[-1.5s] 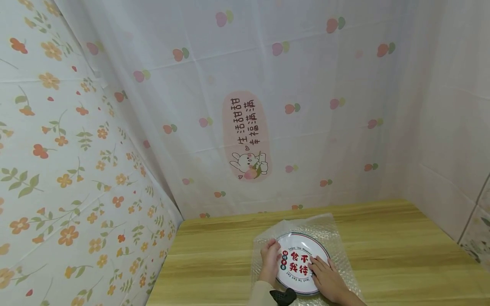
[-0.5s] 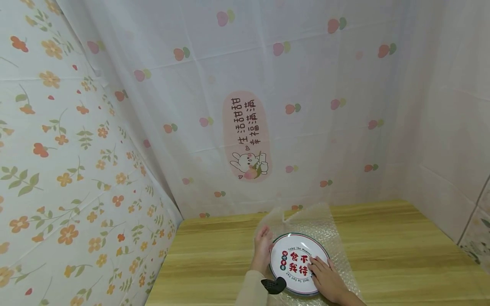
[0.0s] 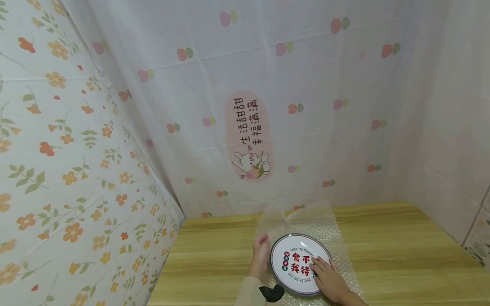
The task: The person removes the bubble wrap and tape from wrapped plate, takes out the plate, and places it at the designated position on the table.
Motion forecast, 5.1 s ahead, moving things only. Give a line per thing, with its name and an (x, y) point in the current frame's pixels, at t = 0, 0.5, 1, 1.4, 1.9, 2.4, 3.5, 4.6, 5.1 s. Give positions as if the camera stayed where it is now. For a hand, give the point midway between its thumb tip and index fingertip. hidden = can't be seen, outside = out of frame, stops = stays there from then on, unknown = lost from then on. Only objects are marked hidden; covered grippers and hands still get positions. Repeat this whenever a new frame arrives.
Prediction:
white plate with red Chinese characters: (302, 264) (302, 264) (301, 265) (302, 265) (302, 264) (302, 265) (303, 264) (312, 262) (316, 260)
left hand: (271, 240) (273, 256) (272, 266) (274, 268) (276, 269) (277, 270) (277, 273) stops
right hand: (315, 273) (316, 272) (324, 265) (331, 264) (332, 267) (331, 267) (334, 264) (344, 261) (348, 260)

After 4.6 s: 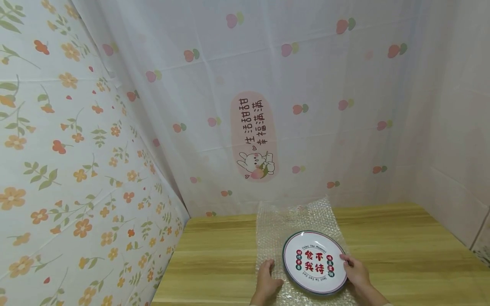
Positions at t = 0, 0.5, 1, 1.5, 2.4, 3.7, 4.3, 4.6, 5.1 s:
white plate with red Chinese characters: (315, 263) (320, 261) (325, 260) (327, 259) (335, 258) (345, 255) (351, 253) (354, 253) (359, 252)
right hand: (348, 263) (352, 261) (358, 261) (361, 260) (371, 260) (381, 261) (389, 260) (392, 261) (398, 260)

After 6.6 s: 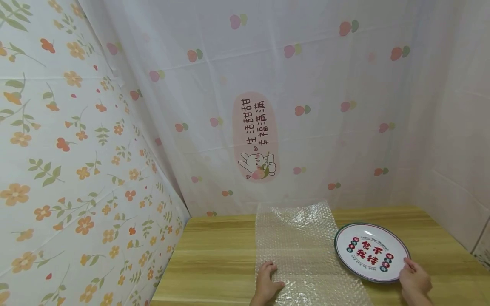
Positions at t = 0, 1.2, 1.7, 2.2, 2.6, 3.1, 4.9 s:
white plate with red Chinese characters: (373, 253) (383, 252) (386, 254) (388, 254) (388, 255) (383, 254) (380, 256)
right hand: (412, 267) (421, 265) (424, 267) (427, 268) (427, 268) (422, 267) (417, 270)

